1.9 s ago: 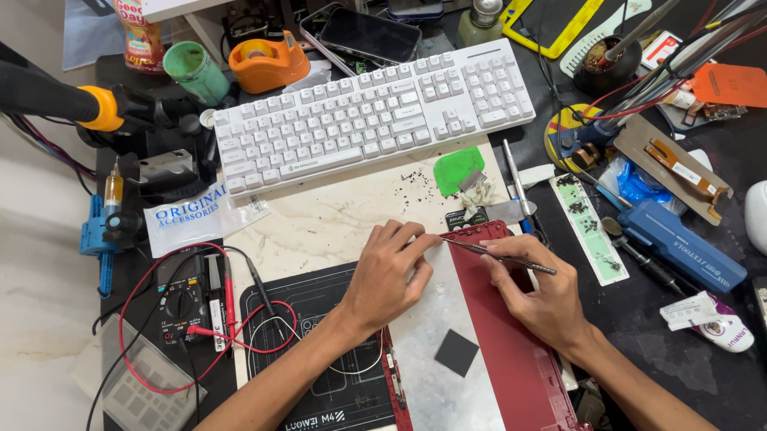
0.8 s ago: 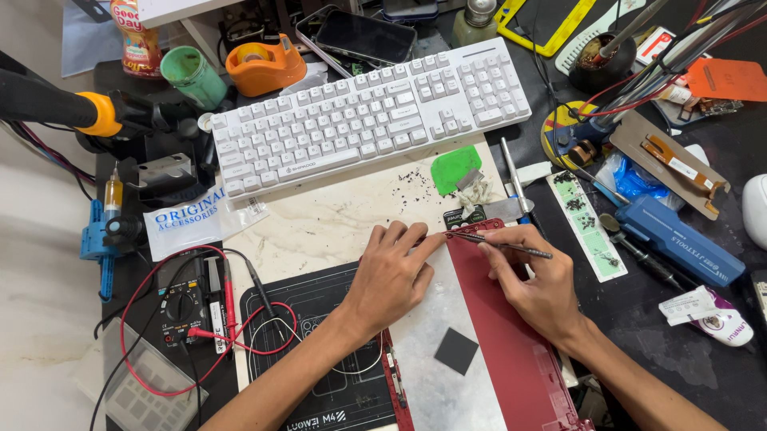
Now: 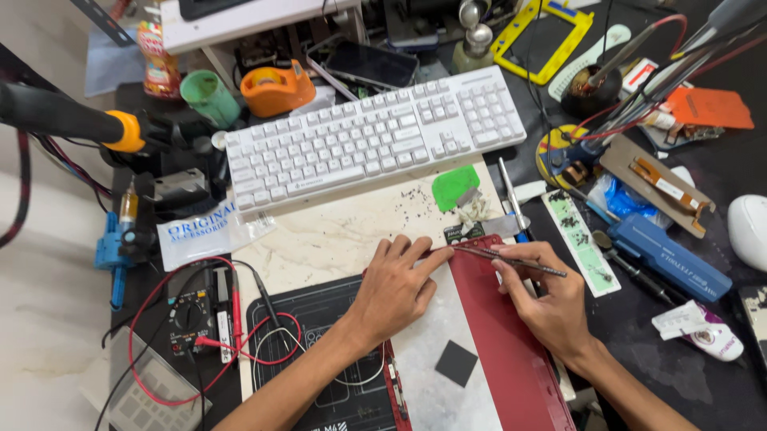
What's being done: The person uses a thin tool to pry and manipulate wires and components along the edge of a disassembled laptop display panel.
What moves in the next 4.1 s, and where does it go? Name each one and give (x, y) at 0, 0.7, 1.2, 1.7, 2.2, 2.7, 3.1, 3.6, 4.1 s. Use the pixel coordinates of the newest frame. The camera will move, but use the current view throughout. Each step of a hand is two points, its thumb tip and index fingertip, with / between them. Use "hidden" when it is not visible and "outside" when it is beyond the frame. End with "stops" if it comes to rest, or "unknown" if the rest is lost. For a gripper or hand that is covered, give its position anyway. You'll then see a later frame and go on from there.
thin metal tweezers: (511, 260) (513, 261) (515, 259) (515, 260) (522, 261) (522, 251) (529, 250) (533, 244) (533, 243)
left hand: (429, 280)/(447, 250) (430, 280)/(450, 247) (434, 284)/(450, 247) (435, 285)/(454, 245) (431, 281)/(457, 247) (429, 276)/(456, 246) (430, 275)/(458, 246) (435, 272)/(463, 249) (447, 271)/(459, 251)
right hand: (499, 268)/(502, 253) (503, 268)/(503, 256) (501, 267)/(503, 255) (501, 267)/(501, 255) (508, 268)/(508, 254) (514, 260)/(510, 247) (518, 258)/(515, 245) (520, 251)/(522, 242) (522, 249)/(525, 241)

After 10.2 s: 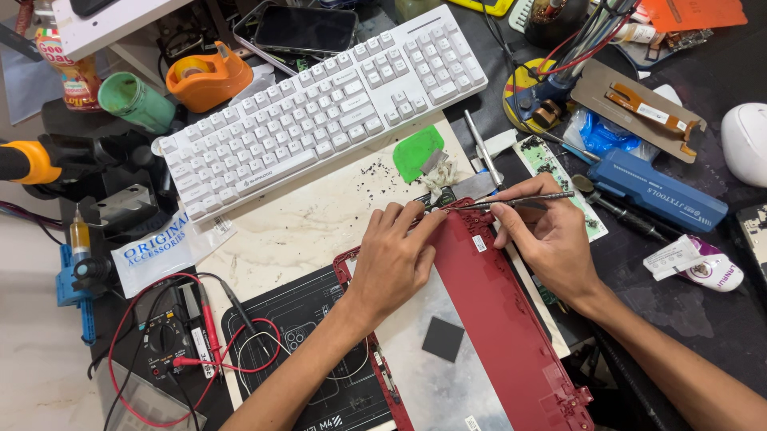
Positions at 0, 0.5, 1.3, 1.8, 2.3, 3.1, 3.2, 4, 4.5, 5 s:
thin metal tweezers: (511, 201) (521, 199) (456, 203) (457, 206) (458, 204) (454, 209) (456, 206) (454, 205) (461, 206) (458, 219)
left hand: (426, 245)/(440, 211) (436, 249)/(432, 210) (430, 237)/(421, 227) (426, 227)/(421, 223) (427, 226)/(418, 222) (431, 226)/(419, 226) (432, 227)/(418, 228) (438, 228)/(425, 222) (437, 235)/(435, 217) (436, 235)/(445, 224)
right hand: (498, 211)/(500, 200) (506, 206)/(509, 196) (448, 230)/(455, 213) (449, 234)/(456, 217) (451, 229)/(470, 216) (449, 230)/(467, 220) (447, 231)/(461, 221) (443, 226)/(453, 216) (455, 234)/(464, 222) (467, 245)/(478, 231)

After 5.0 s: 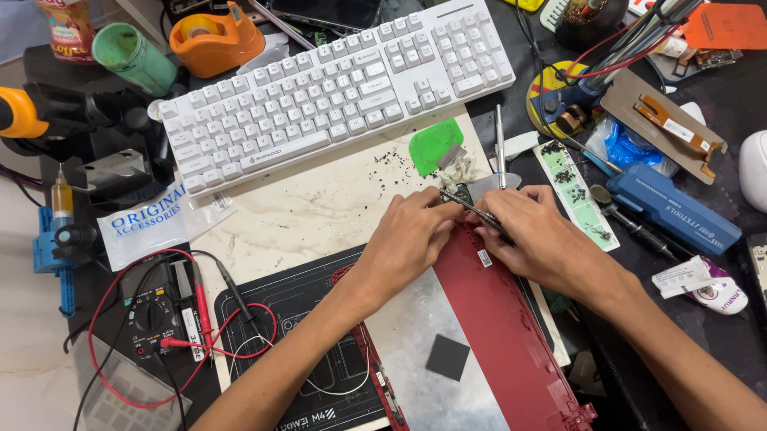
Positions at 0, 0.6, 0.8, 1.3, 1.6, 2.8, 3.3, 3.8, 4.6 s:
thin metal tweezers: (475, 212) (482, 208) (481, 209) (473, 212) (474, 210) (477, 211) (476, 222) (475, 218) (511, 219)
left hand: (450, 227)/(460, 216) (453, 227)/(455, 218) (454, 228)/(455, 218) (453, 227)/(455, 215) (455, 228)/(455, 220) (453, 230)/(463, 218) (452, 231)/(463, 222) (452, 231)/(462, 221) (462, 249)/(453, 200)
right hand: (481, 239)/(495, 226) (484, 232)/(494, 217) (482, 232)/(487, 215) (482, 237)/(483, 222) (484, 236)/(486, 222) (488, 243)/(494, 227) (478, 245)/(484, 232) (483, 242)/(494, 229) (508, 266)/(536, 243)

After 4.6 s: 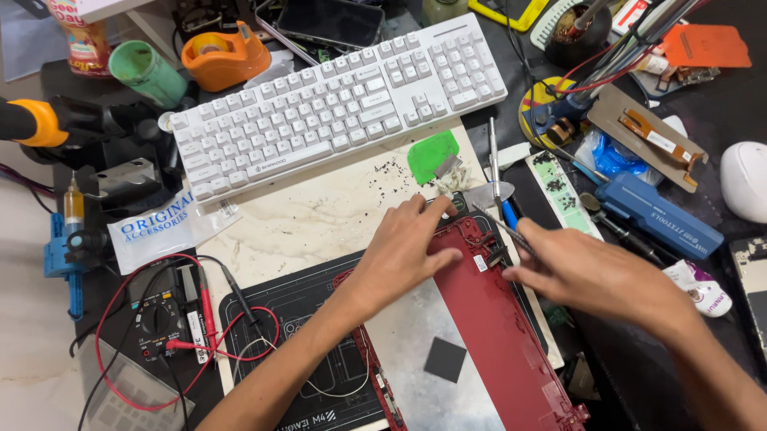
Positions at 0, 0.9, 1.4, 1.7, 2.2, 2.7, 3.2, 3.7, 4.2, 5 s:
thin metal tweezers: (506, 230) (487, 234) (495, 239) (498, 231) (502, 218) (460, 150) (411, 156) (395, 211) (396, 222) (399, 224)
red laptop display cover with foil lining: (455, 353) (456, 342) (456, 345) (452, 340) (437, 329) (466, 293) (443, 296) stops
left hand: (459, 259)/(450, 211) (462, 261)/(436, 206) (457, 254)/(439, 226) (440, 234)/(432, 224) (412, 220)/(407, 208) (356, 242)/(340, 208) (332, 273)/(303, 235) (324, 270)/(315, 267) (324, 276)/(320, 262) (331, 285)/(331, 259)
right hand: (504, 275)/(531, 252) (482, 291)/(512, 254) (487, 287)/(515, 258) (532, 205)/(539, 227) (495, 255)/(500, 244) (451, 177)/(446, 169) (409, 177)/(397, 161) (390, 220)/(397, 200) (385, 229)/(396, 216) (386, 233)/(399, 219)

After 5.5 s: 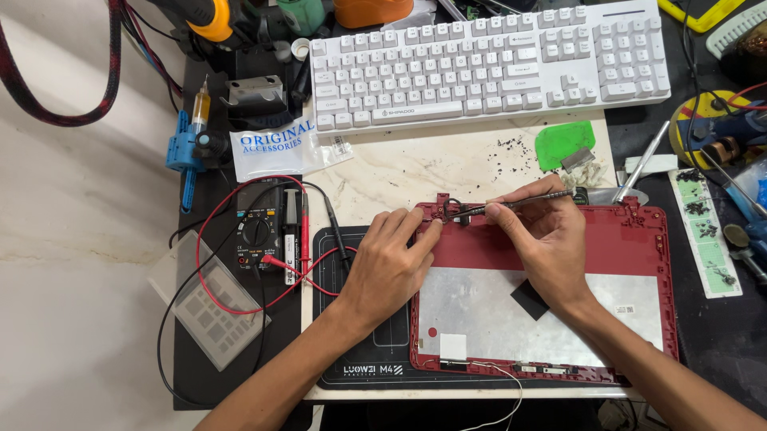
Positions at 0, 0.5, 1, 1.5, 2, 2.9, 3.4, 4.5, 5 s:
thin metal tweezers: (511, 205) (511, 203) (506, 205) (510, 201) (524, 197) (521, 197) (518, 193) (523, 183) (527, 187)
left hand: (426, 252)/(434, 223) (424, 248)/(433, 219) (426, 249)/(437, 217) (425, 251)/(436, 219) (428, 253)/(442, 213) (425, 253)/(441, 215) (425, 250)/(438, 211) (427, 249)/(435, 205) (425, 244)/(441, 198)
right hand: (495, 211)/(509, 202) (495, 209)/(509, 201) (491, 213)/(506, 204) (494, 207)/(508, 201) (507, 202)/(524, 193) (508, 201)/(512, 194) (505, 199)/(510, 191) (503, 192)/(514, 186) (508, 198)/(519, 188)

